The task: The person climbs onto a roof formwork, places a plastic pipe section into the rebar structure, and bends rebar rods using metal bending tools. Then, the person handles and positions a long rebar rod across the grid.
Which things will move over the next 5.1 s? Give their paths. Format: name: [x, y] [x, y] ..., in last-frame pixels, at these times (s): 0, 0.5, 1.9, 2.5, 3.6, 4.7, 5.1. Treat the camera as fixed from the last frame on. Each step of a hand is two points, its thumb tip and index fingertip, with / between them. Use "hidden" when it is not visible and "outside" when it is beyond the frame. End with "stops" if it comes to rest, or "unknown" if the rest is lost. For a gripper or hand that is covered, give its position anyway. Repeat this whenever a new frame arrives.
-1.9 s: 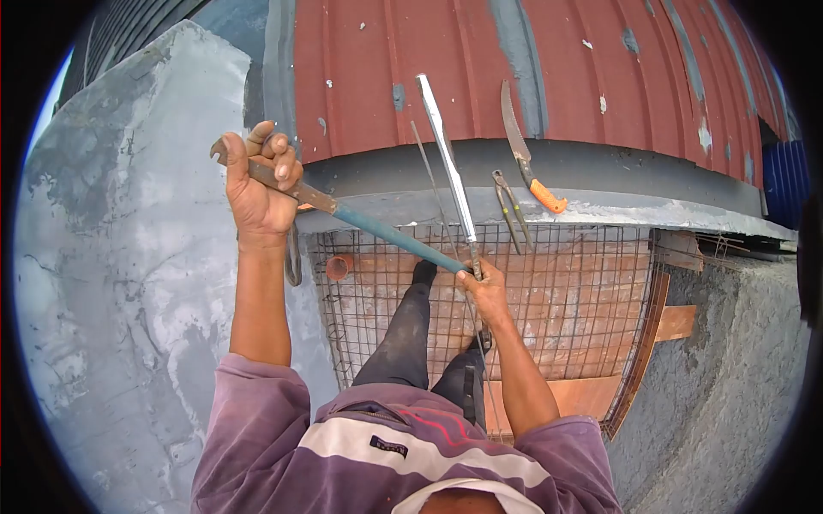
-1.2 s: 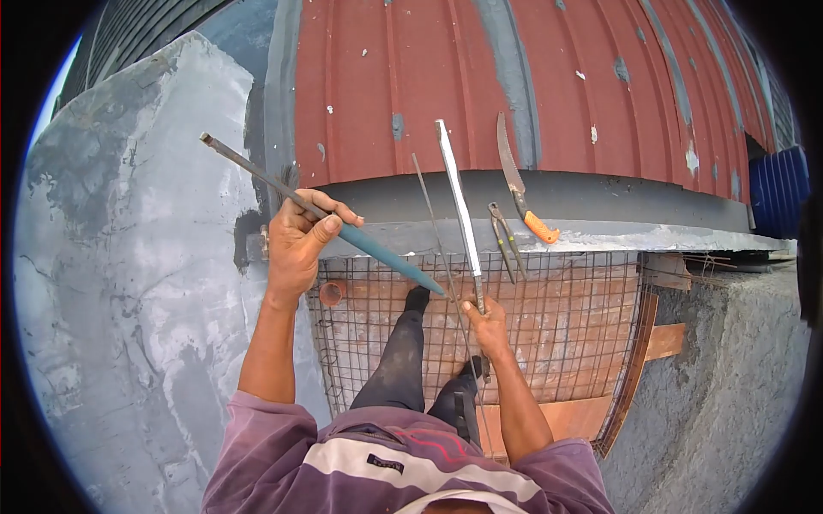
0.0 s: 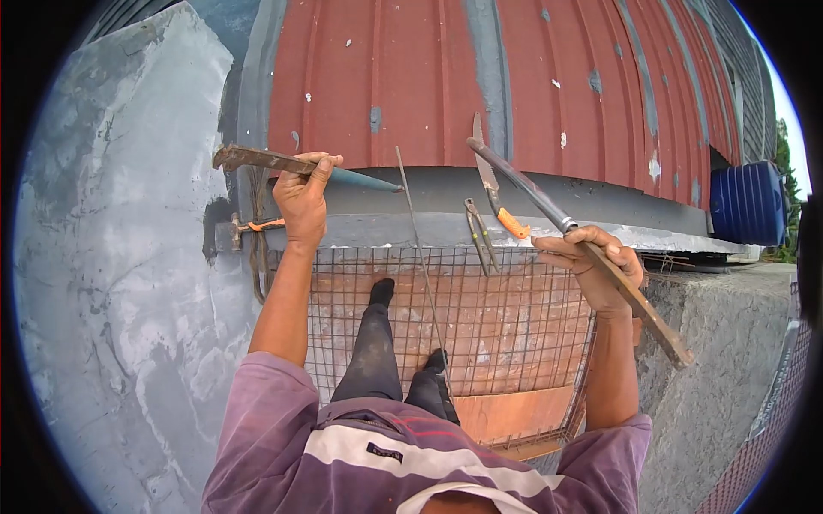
rebar bender with teal pipe handle: [329, 172] [322, 185] [350, 179] [338, 169] [318, 158] [354, 201] [326, 186]
rebar bender with chrome pipe handle: [568, 227] [601, 173] [404, 53] [390, 43] [376, 52] [361, 61] [342, 36]
left hand: [327, 159]/[326, 155] [330, 177]/[329, 176] [362, 182]/[363, 195] [349, 186]/[350, 189] [312, 170]/[320, 184] [367, 212]/[365, 221] [330, 186]/[330, 201]
right hand: [615, 250]/[570, 235] [587, 161]/[595, 171] outside/[405, 10] outside/[383, 3] [355, 6]/[359, 15] [336, 4]/[352, 19] outside

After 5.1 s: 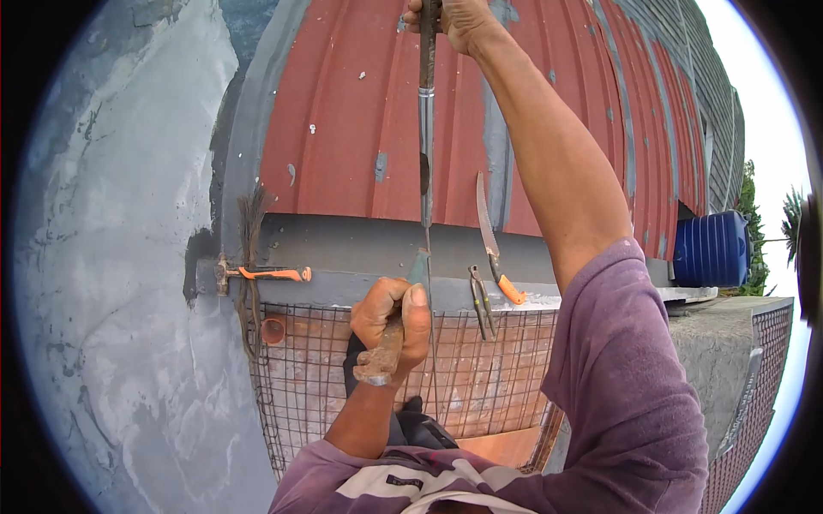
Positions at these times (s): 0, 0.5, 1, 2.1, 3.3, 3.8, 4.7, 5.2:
rebar bender with teal pipe handle: [411, 288] [388, 290] [410, 297] [473, 343] [572, 328] [583, 356] [477, 372] [328, 294]
rebar bender with chrome pipe handle: [427, 93] [444, 103] [488, 180] [570, 288] [505, 358] [483, 361] [533, 343] [428, 231]
long thin rebar rod: [433, 337] [431, 337] [439, 335] [468, 390] [464, 345] [449, 349] [450, 337] [450, 337]
left hand: [422, 291]/[412, 303] [328, 281]/[354, 304] [368, 283]/[384, 311] [485, 310]/[485, 324] [536, 347]/[530, 362] [567, 363]/[554, 378] [449, 327]/[439, 369] [188, 241]/[225, 285]
right hand: outside outside [642, 6]/[577, 25] [665, 351]/[655, 327] [532, 445]/[540, 426] [505, 432]/[511, 419] [552, 426]/[545, 415] [426, 275]/[422, 283]

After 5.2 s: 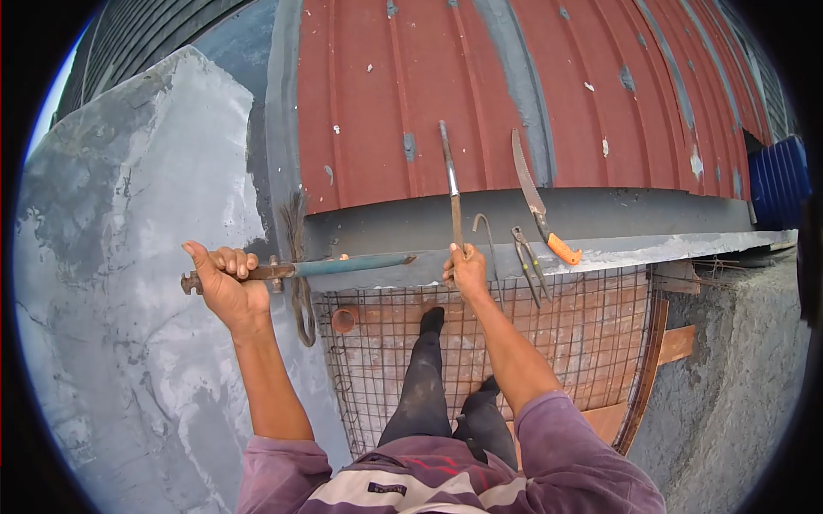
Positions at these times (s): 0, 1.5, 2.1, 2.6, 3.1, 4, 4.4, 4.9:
rebar bender with teal pipe handle: [296, 270] [391, 223] [406, 232] stops
long thin rebar rod: [499, 293] [499, 293] [508, 350] [513, 370] [511, 374] [492, 352] [499, 366] [544, 449]
left hand: [182, 246]/[216, 273] [395, 289]/[402, 250] [382, 281]/[414, 253] [471, 308]/[477, 278] unknown
right hand: [452, 244]/[451, 253] [499, 327]/[511, 314] [556, 384]/[560, 381] [542, 429]/[547, 428] [535, 423]/[538, 422] [498, 377]/[510, 370] [518, 387]/[513, 392] [560, 471]/[553, 467]

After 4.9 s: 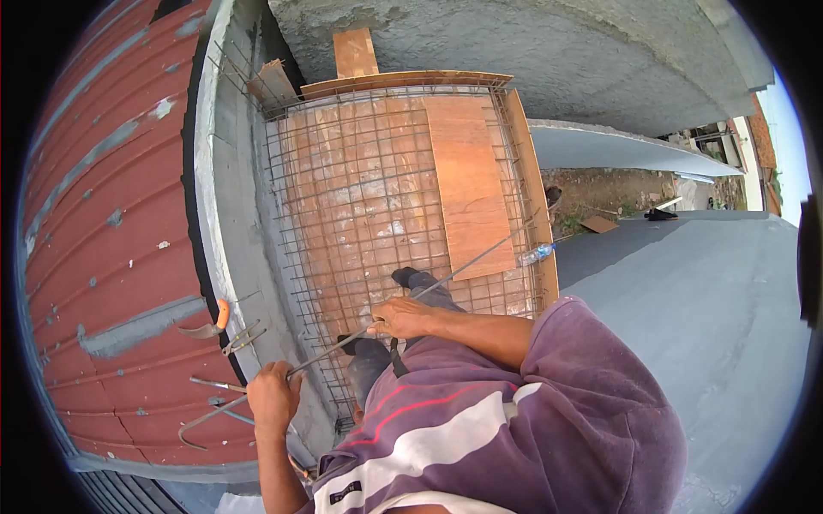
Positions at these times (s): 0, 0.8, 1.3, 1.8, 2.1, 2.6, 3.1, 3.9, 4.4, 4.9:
long thin rebar rod: [366, 330] [434, 248] [436, 232] [429, 254] [404, 277] [356, 320] [377, 305] [366, 324] [362, 257] [524, 140]
left hand: [304, 379]/[288, 371] [295, 297]/[282, 299] [289, 270]/[275, 267] [291, 311]/[275, 311] [284, 338]/[268, 339] [245, 390]/[229, 401] [244, 379]/[232, 378] [265, 401]/[252, 403] [177, 341]/[125, 368] [506, 42]/[508, 41]
right hand: [372, 332]/[383, 323] [490, 321]/[494, 320] [513, 327]/[515, 327] [523, 306]/[525, 306] [525, 317]/[526, 315] [473, 271]/[485, 224] [450, 273]/[454, 262] [455, 271]/[458, 261] [457, 236]/[465, 224] [539, 181]/[547, 169]

